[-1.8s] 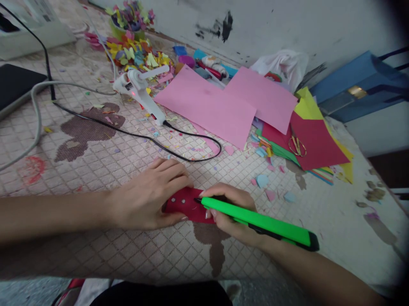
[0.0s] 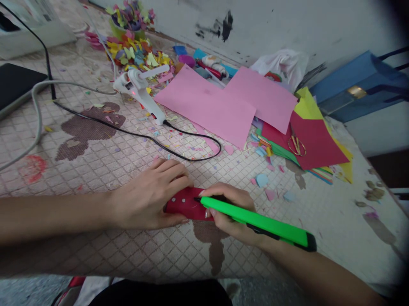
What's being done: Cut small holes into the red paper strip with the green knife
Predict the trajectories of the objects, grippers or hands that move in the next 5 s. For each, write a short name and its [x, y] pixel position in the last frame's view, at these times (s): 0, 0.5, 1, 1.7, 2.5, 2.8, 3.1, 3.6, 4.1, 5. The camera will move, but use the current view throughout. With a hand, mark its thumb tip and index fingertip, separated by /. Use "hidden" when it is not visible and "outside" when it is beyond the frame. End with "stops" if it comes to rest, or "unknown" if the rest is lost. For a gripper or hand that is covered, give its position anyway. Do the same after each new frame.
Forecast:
green utility knife: [258, 223] [264, 224] [258, 224] [257, 223] [267, 215] [260, 212] [259, 212] [257, 194] [256, 196] [255, 209]
left hand: [185, 213]/[190, 191] [186, 214]/[190, 191] [188, 214]/[190, 191] [183, 212]/[189, 193] [180, 228]/[190, 189] [187, 228]/[184, 195] [179, 213]/[190, 191] [183, 221]/[194, 189] [179, 210]/[186, 189] [174, 224]/[185, 191]
right hand: [212, 206]/[201, 200] [215, 206]/[203, 202] [213, 206]/[202, 199] [213, 208]/[201, 201] [219, 198]/[212, 193] [216, 200]/[208, 195] [215, 199]/[207, 194] [216, 189]/[208, 188] [217, 193]/[209, 189] [212, 202]/[202, 196]

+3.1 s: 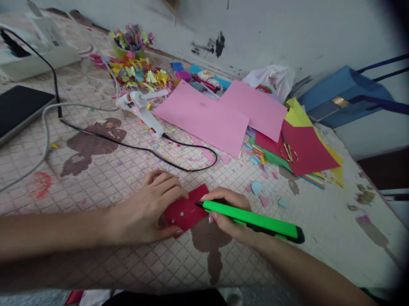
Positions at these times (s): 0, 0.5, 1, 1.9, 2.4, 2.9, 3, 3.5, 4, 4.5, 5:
green utility knife: [252, 220] [250, 203] [250, 205] [249, 218] [246, 217] [245, 218] [245, 218] [243, 211] [246, 213] [245, 214] [245, 222]
left hand: [179, 223]/[189, 201] [182, 230]/[192, 199] [178, 220]/[185, 199] [174, 234]/[184, 201] [175, 234]/[185, 201] [173, 233]/[185, 201] [172, 233]/[186, 201] [175, 236]/[185, 201] [176, 233]/[190, 201] [176, 229]/[190, 202] [176, 233]/[188, 204]
right hand: [212, 209]/[204, 204] [213, 199]/[205, 198] [214, 202]/[207, 199] [209, 212]/[200, 206] [208, 211]/[197, 206] [209, 212]/[195, 207] [209, 213]/[196, 207] [207, 209]/[194, 206] [207, 209]/[197, 205] [209, 209]/[197, 205] [206, 213]/[194, 208]

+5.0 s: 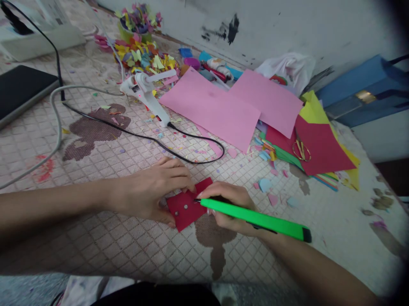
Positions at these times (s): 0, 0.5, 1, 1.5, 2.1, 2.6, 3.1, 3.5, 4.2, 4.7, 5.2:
green utility knife: [254, 219] [257, 215] [255, 216] [257, 217] [256, 216] [255, 217] [260, 222] [259, 222] [256, 222] [264, 212] [268, 197]
red paper strip with holes: [190, 204] [191, 204] [190, 204] [191, 204] [190, 204] [190, 204] [191, 203] [191, 204] [191, 203] [194, 201] [198, 201]
left hand: [178, 226]/[192, 197] [178, 227]/[194, 196] [178, 226]/[193, 197] [178, 226]/[193, 196] [179, 226]/[193, 197] [179, 227]/[193, 197] [181, 227]/[192, 195] [181, 226]/[194, 196] [180, 227]/[192, 196] [187, 230]/[188, 194] [187, 220]/[205, 208]
right hand: [211, 207]/[198, 201] [215, 204]/[202, 199] [215, 204]/[200, 200] [215, 206]/[202, 201] [215, 207]/[201, 200] [215, 206]/[200, 201] [215, 208]/[203, 200] [215, 208]/[202, 200] [215, 209]/[201, 201] [219, 198]/[211, 189] [228, 185]/[224, 177]

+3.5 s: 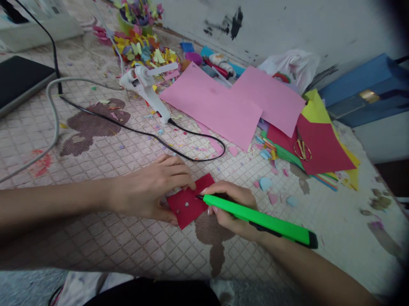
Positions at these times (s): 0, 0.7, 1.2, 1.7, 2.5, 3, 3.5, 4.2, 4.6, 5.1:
green utility knife: [259, 220] [257, 221] [265, 211] [269, 196] [282, 207] [267, 188] [272, 195] [269, 218] [266, 209] [259, 216]
red paper strip with holes: [191, 201] [191, 201] [194, 199] [198, 199] [199, 197] [196, 195] [194, 196] [192, 196] [193, 197] [194, 199]
left hand: [181, 224]/[194, 194] [179, 224]/[193, 194] [187, 227]/[188, 192] [187, 217]/[206, 206] [179, 204]/[187, 182] [184, 214]/[197, 175] [177, 209]/[196, 187] [172, 211]/[206, 178] [176, 214]/[206, 177] [178, 227]/[203, 178]
right hand: [216, 206]/[203, 198] [215, 207]/[201, 198] [219, 196]/[212, 187] [229, 183]/[224, 175] [234, 190]/[229, 180] [232, 180]/[228, 173] [233, 185]/[227, 176] [220, 197]/[212, 188] [219, 193]/[212, 184] [214, 197]/[203, 194]

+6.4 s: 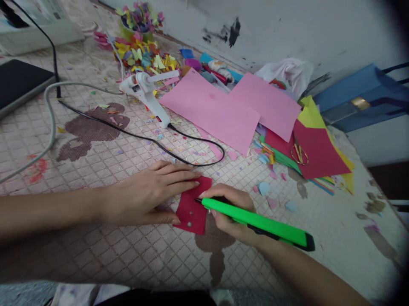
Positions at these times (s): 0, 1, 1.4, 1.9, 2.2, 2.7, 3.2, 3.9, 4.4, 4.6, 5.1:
green utility knife: [257, 223] [258, 225] [257, 229] [259, 227] [259, 227] [261, 225] [258, 227] [260, 226] [258, 232] [262, 227] [258, 229]

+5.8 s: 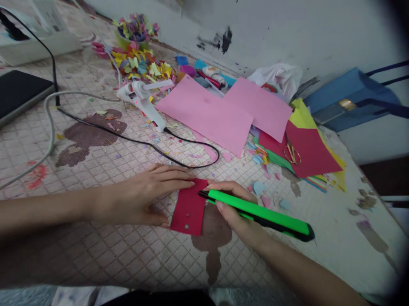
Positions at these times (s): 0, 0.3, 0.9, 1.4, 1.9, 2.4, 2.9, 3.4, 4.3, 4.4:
green utility knife: [259, 214] [248, 204] [253, 231] [253, 230] [252, 237] [256, 226] [255, 235] [255, 233] [258, 227] [257, 227]
left hand: [171, 220]/[199, 188] [173, 217]/[199, 185] [181, 223]/[197, 188] unknown
right hand: [217, 200]/[210, 192] [210, 198]/[203, 190] [210, 212]/[197, 205] [210, 211]/[198, 206] [210, 215]/[196, 208] [211, 209]/[202, 203] [212, 215]/[199, 207] [211, 213]/[200, 207] [213, 211]/[201, 204] [214, 211]/[203, 204]

